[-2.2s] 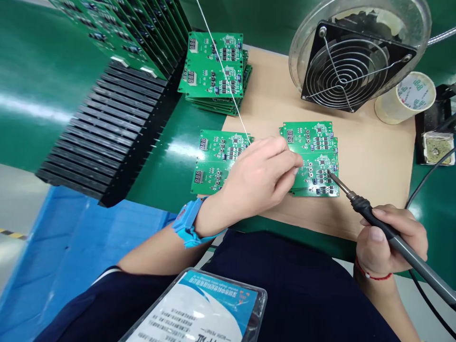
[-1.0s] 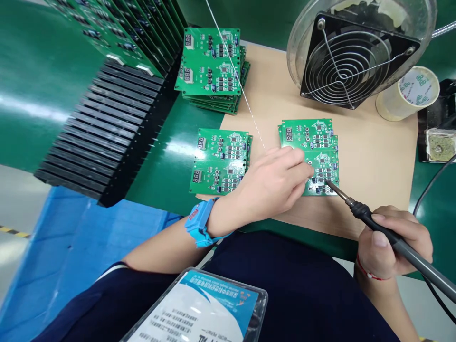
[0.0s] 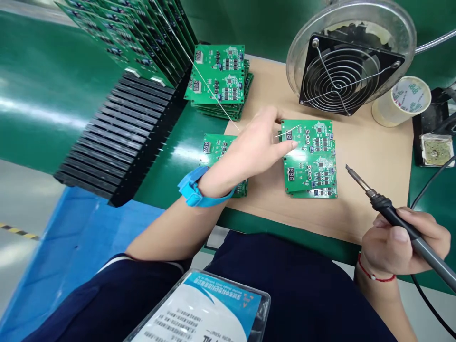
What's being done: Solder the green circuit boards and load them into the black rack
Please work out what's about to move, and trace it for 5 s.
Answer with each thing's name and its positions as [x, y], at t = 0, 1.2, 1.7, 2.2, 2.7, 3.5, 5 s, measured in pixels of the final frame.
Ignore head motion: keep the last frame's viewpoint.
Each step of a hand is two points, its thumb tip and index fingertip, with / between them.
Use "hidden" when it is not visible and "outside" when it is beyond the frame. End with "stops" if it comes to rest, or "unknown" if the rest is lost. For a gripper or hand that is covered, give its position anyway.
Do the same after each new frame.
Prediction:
soldering iron: [400, 224] [407, 178] [409, 180] [399, 178] [397, 179] [396, 178] [400, 185]
solder wire: [214, 97] [248, 58] [246, 75] [269, 81] [272, 86] [280, 88] [242, 119]
green circuit board: [308, 154] [220, 160] stops
green circuit board: hidden [310, 163] [308, 175] stops
left hand: [290, 141]/[287, 125] [308, 133]/[305, 137] [304, 146]/[317, 146] [311, 152]/[312, 158] [315, 154]/[315, 160] [325, 153]/[324, 162] [310, 205]/[309, 212]
right hand: [391, 226]/[402, 213] [381, 170]/[387, 160] [400, 177]/[396, 171] [390, 176]/[389, 170] [393, 179]/[393, 171] [389, 178]/[388, 170] [385, 185]/[383, 177]

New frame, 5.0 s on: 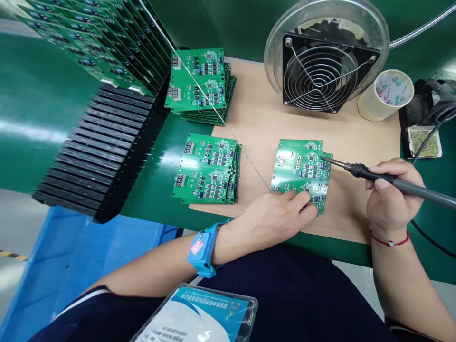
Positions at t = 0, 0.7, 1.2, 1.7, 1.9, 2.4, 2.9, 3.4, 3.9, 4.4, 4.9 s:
soldering iron: [388, 181] [389, 179] [388, 179] [389, 179] [390, 177] [387, 177] [384, 177] [390, 176] [398, 176] [387, 203] [381, 202]
solder wire: [224, 123] [227, 120] [228, 121] [228, 119] [227, 111] [237, 94] [246, 94] [236, 119] [222, 105] [227, 89] [235, 100]
green circuit board: [296, 175] [297, 175] [297, 175] [297, 175] [297, 175] [297, 175] [297, 175] [298, 174] [294, 168] stops
left hand: [302, 206]/[302, 213] [303, 201]/[302, 210] [305, 202]/[303, 209] [305, 203]/[304, 208] [299, 188]/[308, 190] [307, 149]/[308, 157] [308, 151]/[310, 159] [307, 184]/[304, 194] [307, 191]/[310, 193] [287, 160]/[301, 159] [297, 163]/[311, 159]
right hand: [373, 181]/[371, 173] [375, 179]/[372, 173] [372, 179]/[370, 172] [374, 180]/[372, 172] [379, 178]/[378, 169] [375, 176]/[373, 169] [373, 177]/[371, 170] [382, 179]/[382, 167] [385, 176]/[385, 166] [374, 198]/[371, 190] [369, 200]/[364, 191]

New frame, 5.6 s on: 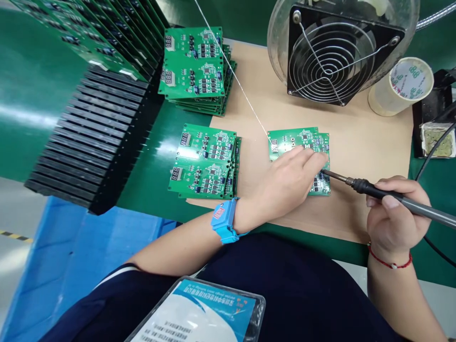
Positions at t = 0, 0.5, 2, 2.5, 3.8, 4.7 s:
soldering iron: [388, 197] [392, 200] [370, 194] [370, 198] [370, 202] [368, 199]
solder wire: [241, 87] [236, 80] [206, 68] [212, 70] [216, 77] [222, 83]
left hand: [310, 165]/[320, 165] [315, 181]/[329, 183] [268, 143]/[282, 147] [276, 148]/[288, 152] [285, 149]/[292, 154] [287, 153]/[296, 156]
right hand: [384, 196]/[377, 190] [368, 193]/[368, 176] [345, 186]/[352, 175] [348, 191]/[352, 182] [349, 196]/[352, 185] [345, 192]/[350, 181]

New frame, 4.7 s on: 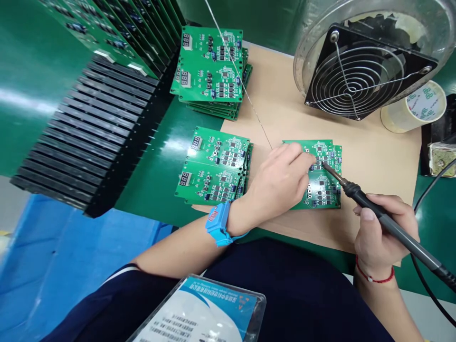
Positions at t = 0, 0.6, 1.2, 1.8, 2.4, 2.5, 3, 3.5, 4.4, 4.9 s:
soldering iron: [383, 218] [384, 217] [386, 219] [386, 219] [399, 218] [399, 219] [401, 250] [389, 254] [388, 259] [388, 259]
solder wire: [246, 92] [245, 90] [240, 90] [239, 93] [241, 101] [250, 101] [256, 87] [256, 99] [257, 100] [249, 102]
left hand: [303, 165]/[310, 168] [296, 164]/[307, 171] [300, 159]/[308, 162] [304, 162]/[309, 163] [315, 204]/[318, 209] [316, 200]/[318, 206] [299, 174]/[305, 185] [304, 173]/[307, 181] [310, 180]/[307, 186] [310, 180]/[310, 185]
right hand: [359, 208]/[365, 198] [360, 208]/[366, 199] [361, 209]/[370, 199] [361, 209]/[368, 199] [374, 209]/[383, 201] [376, 210]/[384, 201] [377, 238]/[385, 228] [362, 240]/[368, 231] [367, 248]/[372, 240] [367, 247]/[372, 239]

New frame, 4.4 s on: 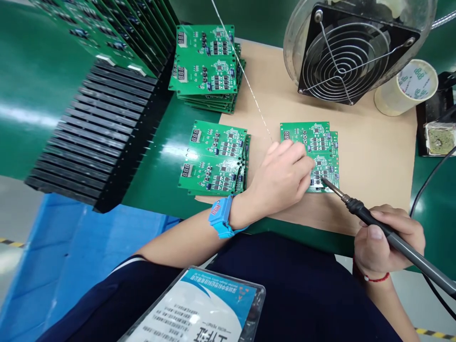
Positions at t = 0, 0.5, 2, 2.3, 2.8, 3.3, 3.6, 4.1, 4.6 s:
soldering iron: [387, 233] [387, 233] [389, 239] [394, 240] [412, 230] [399, 221] [394, 216] [382, 195] [357, 184]
solder wire: [249, 87] [242, 89] [209, 88] [198, 73] [197, 64] outside outside [234, 1] [228, 55]
green circuit board: [306, 157] [306, 157] [306, 157] [306, 157] [308, 156] [207, 157] stops
left hand: [307, 165]/[305, 172] [307, 165]/[307, 171] [285, 142]/[290, 146] [276, 129]/[281, 117] [287, 131]/[288, 126] [200, 110]/[192, 113] [224, 134]/[226, 128] [323, 174]/[322, 184] [296, 137]/[302, 131]
right hand: [366, 225]/[370, 216] [366, 224]/[371, 216] [367, 228]/[372, 220] [375, 233]/[380, 222] [396, 224]/[401, 219] [389, 222]/[396, 213] [368, 210]/[376, 197] [347, 183]/[359, 161] [334, 183]/[349, 156]

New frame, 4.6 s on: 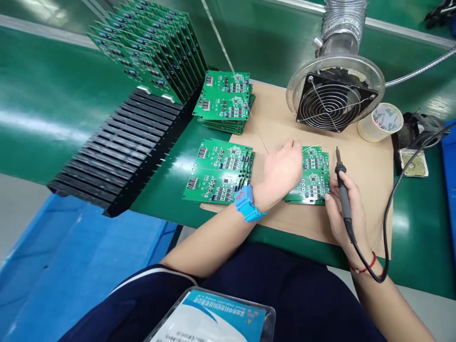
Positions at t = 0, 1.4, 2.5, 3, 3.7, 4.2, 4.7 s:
soldering iron: [344, 198] [376, 186] [372, 186] [374, 186] [386, 185] [383, 194] [378, 195]
solder wire: [242, 95] [251, 112] [259, 118] [261, 116] [244, 127] [242, 114] [240, 120]
left hand: [292, 156]/[298, 151] [296, 166]/[299, 172] [303, 168]/[306, 174] [302, 169]/[308, 176] [297, 201]/[302, 205] [290, 178]/[293, 185] [295, 176]/[298, 181]
right hand: [325, 197]/[337, 173] [372, 184]/[369, 180] [370, 187]/[369, 178] [372, 188]/[372, 179] [385, 188]/[384, 177] [379, 197]/[376, 188] [375, 197]/[372, 188]

